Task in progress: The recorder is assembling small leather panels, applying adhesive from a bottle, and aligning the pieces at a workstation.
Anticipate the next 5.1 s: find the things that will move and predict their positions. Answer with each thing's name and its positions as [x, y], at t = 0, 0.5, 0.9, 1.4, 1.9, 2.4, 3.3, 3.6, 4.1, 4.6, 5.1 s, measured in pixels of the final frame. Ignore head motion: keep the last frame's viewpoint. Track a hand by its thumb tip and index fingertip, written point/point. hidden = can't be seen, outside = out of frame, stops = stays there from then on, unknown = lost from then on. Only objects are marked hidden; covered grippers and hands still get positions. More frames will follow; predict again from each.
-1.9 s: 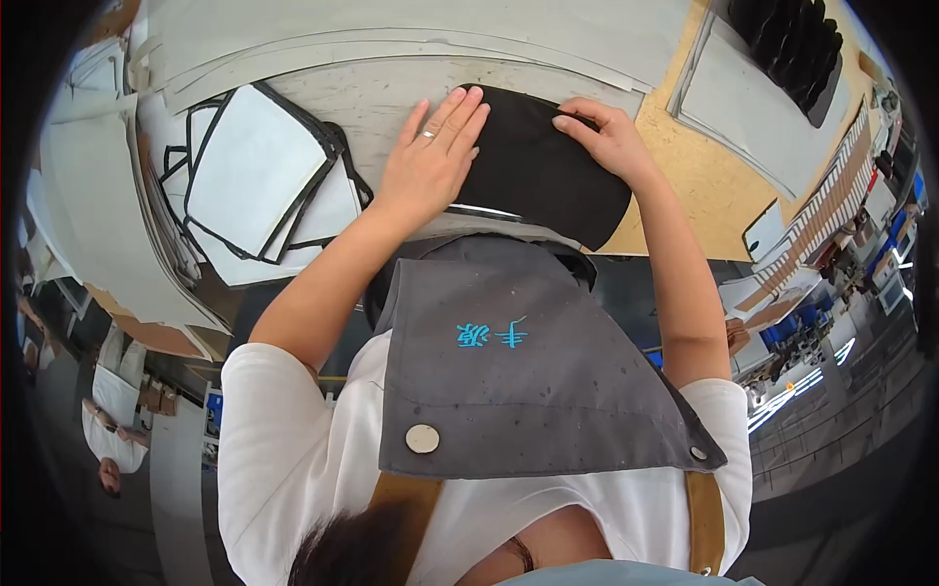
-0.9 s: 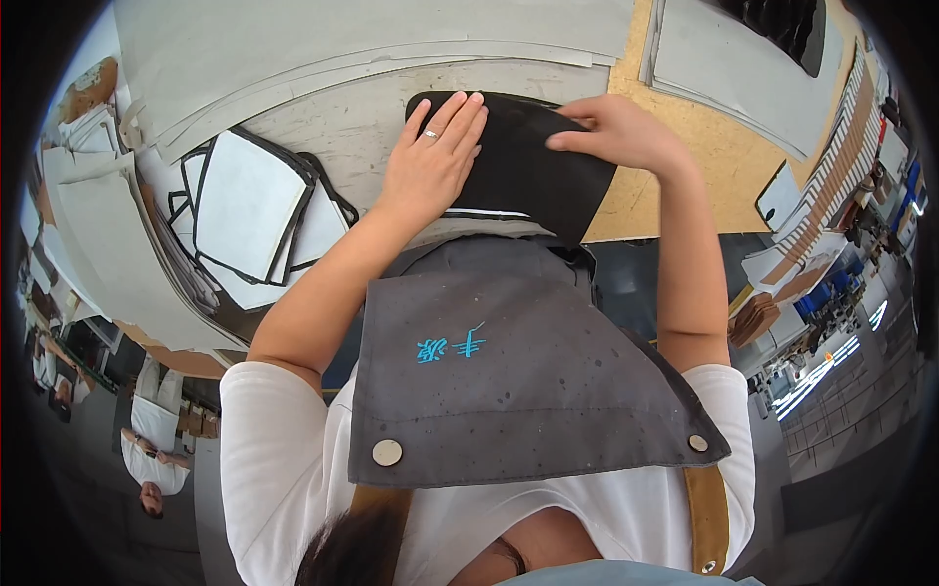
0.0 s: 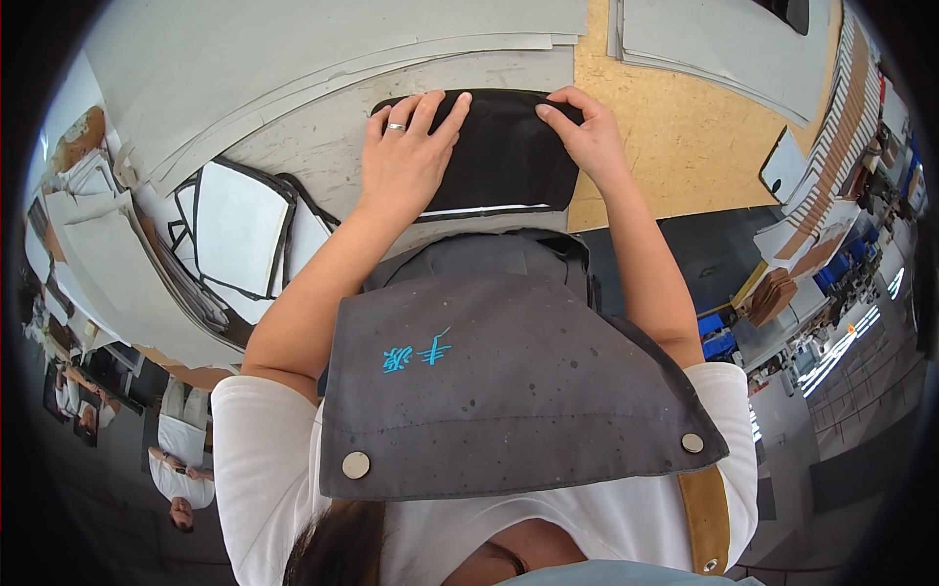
left hand: [451, 138]/[465, 101] [498, 151]/[515, 109] [498, 145]/[518, 105] [506, 142]/[525, 100] [526, 154]/[551, 113] [523, 143]/[546, 111] [512, 132]/[543, 110] [513, 136]/[553, 115] [528, 122]/[553, 95] [531, 133]/[560, 106] [468, 148]/[488, 121]
right hand: [539, 108]/[546, 103] [537, 109]/[545, 105] [561, 134]/[565, 139] [560, 120]/[555, 129] [556, 117]/[553, 127] [561, 105]/[559, 129] [545, 135]/[545, 149] [544, 129]/[542, 141] [546, 125]/[546, 137] [548, 129]/[543, 138] [557, 122]/[559, 140]

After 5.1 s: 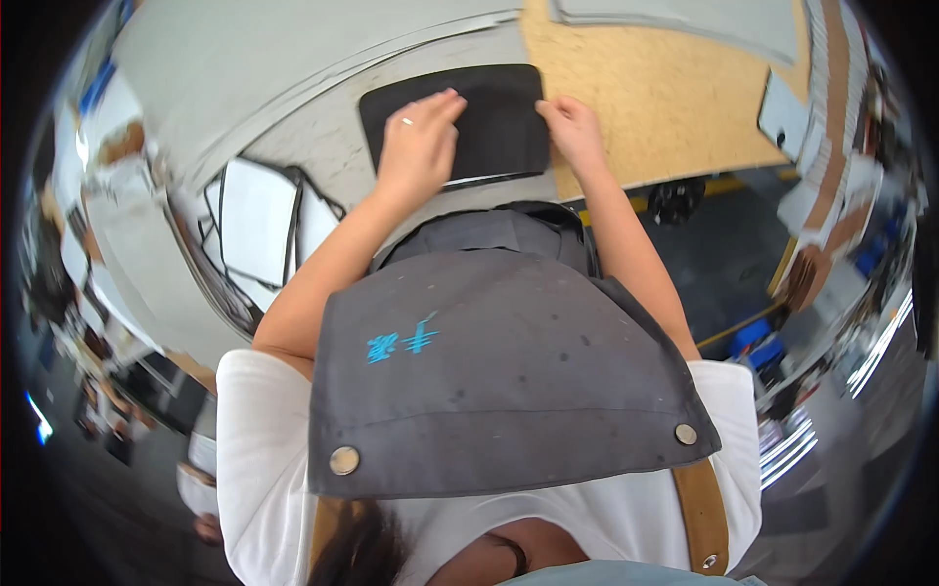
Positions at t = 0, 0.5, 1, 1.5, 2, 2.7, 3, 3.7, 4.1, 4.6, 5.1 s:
black leather panel with white lining: [458, 127] [468, 122] [457, 128] [454, 131] [453, 132] [456, 129] [455, 125] [472, 106] [356, 165] [348, 206] [353, 158]
left hand: [447, 129]/[460, 101] [420, 157]/[397, 117] [436, 140]/[435, 100] [503, 130]/[524, 94] [501, 129]/[515, 88] [444, 134]/[459, 98] [495, 131]/[519, 100] [429, 83]/[449, 60] [328, 215]/[324, 202] [323, 227]/[306, 192] [300, 213]/[297, 183]
right hand: [537, 103]/[543, 120] [555, 100]/[559, 112] [539, 107]/[541, 122] [529, 116]/[531, 129] [533, 120]/[537, 133] [527, 117]/[531, 127] [522, 115]/[524, 123] [515, 96]/[525, 90] [410, 174]/[395, 189] [350, 198]/[348, 203] [420, 152]/[410, 111]

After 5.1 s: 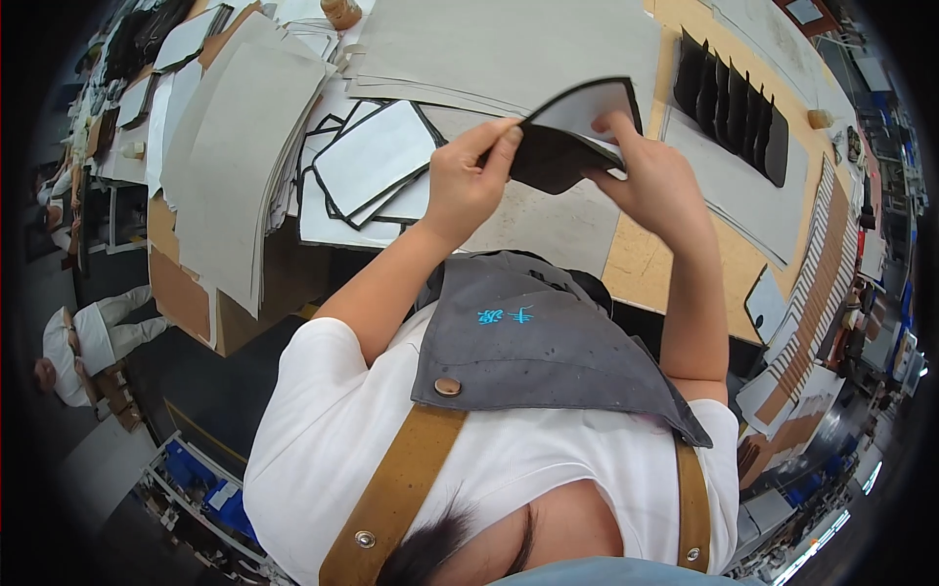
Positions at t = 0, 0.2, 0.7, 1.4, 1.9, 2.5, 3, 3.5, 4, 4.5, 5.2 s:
black leather panel with white lining: [565, 139] [548, 175] [552, 200] [567, 204] [564, 248] stops
left hand: [514, 137]/[520, 126] [488, 176]/[495, 175] [548, 193]/[565, 187] [516, 188]/[519, 152] [509, 224]/[508, 216] [509, 224]/[519, 213] [508, 222]/[524, 209] [508, 222]/[525, 208] [509, 223]/[524, 210] [504, 226]/[530, 216] [501, 220]/[531, 213]
right hand: [592, 165]/[605, 142] [576, 187]/[572, 179] [543, 234]/[534, 208] [588, 204]/[570, 186] [564, 216]/[562, 213] [555, 229]/[558, 227] [555, 225]/[559, 224] [556, 226]/[560, 224] [555, 227]/[559, 224] [553, 224]/[555, 222] [560, 225]/[568, 225]

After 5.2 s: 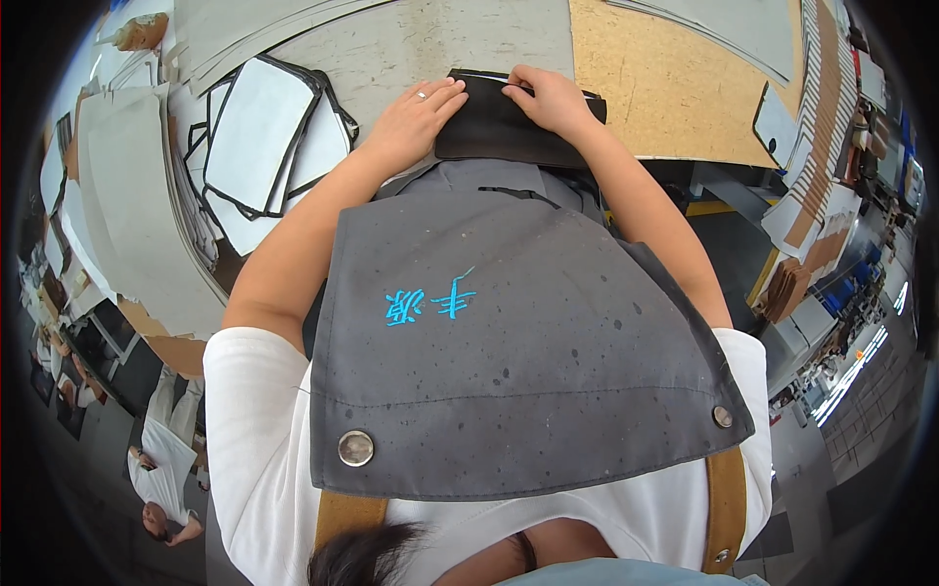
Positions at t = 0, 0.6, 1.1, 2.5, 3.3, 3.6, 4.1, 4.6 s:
left hand: [430, 117]/[461, 93] [464, 120]/[488, 93] [477, 123]/[498, 93] [532, 134]/[551, 105] [545, 132]/[566, 112] [545, 130]/[566, 114] [505, 119]/[523, 110] [484, 125]/[505, 103]
right hand: [503, 93]/[513, 87] [500, 88]/[511, 87] [554, 101]/[559, 99] [578, 110]/[579, 114] [593, 121]/[594, 107] [593, 128]/[586, 106] [572, 129]/[565, 116] [562, 133]/[555, 98]

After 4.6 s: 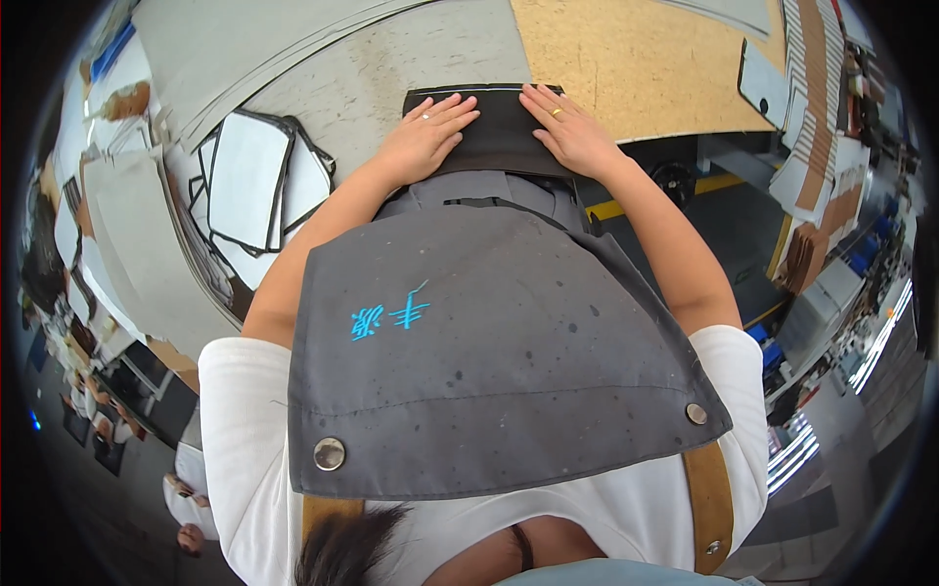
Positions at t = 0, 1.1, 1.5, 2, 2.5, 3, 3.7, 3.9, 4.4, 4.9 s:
black leather panel with white lining: [487, 132] [484, 122] [484, 126] [483, 129] [488, 126] [485, 121] [502, 113] [517, 77] [445, 92] [426, 85]
left hand: [457, 137]/[474, 111] [412, 132]/[419, 115] [406, 131]/[414, 113] [421, 124]/[431, 99] [491, 128]/[507, 101] [512, 133]/[532, 100] [541, 156]/[549, 123] [490, 107]/[501, 85] [360, 93]/[365, 69] [347, 94]/[355, 64]
right hand: [536, 131]/[523, 97] [472, 127]/[454, 104] [493, 128]/[480, 100] [518, 131]/[521, 97] [572, 119]/[576, 93] [555, 126]/[546, 96] [552, 131]/[546, 156] [600, 82]/[592, 77] [558, 63]/[546, 41] [526, 57]/[523, 29]

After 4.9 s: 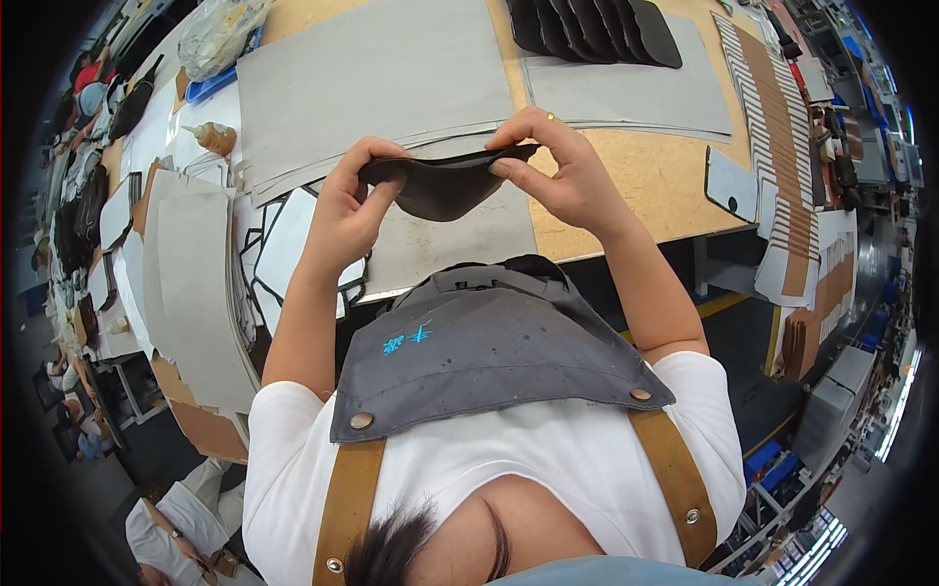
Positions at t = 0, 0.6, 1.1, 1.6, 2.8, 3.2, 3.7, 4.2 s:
black leather panel with white lining: [445, 180] [456, 187] [450, 197] [458, 184] [484, 197] [489, 187] [492, 210] [499, 220]
left hand: [399, 180]/[407, 162] [417, 180]/[421, 155] [416, 182]/[423, 166] [419, 189]/[420, 177] [441, 195]/[446, 185] [454, 188]/[456, 180] [459, 185]/[472, 176] [475, 182]/[480, 176]
right hand: [500, 165]/[499, 148] [502, 164]/[504, 157] [495, 165]/[497, 159] [503, 166]/[502, 157] [522, 194]/[521, 185] [532, 188]/[534, 178] [540, 194]/[540, 182] [527, 202]/[529, 189]

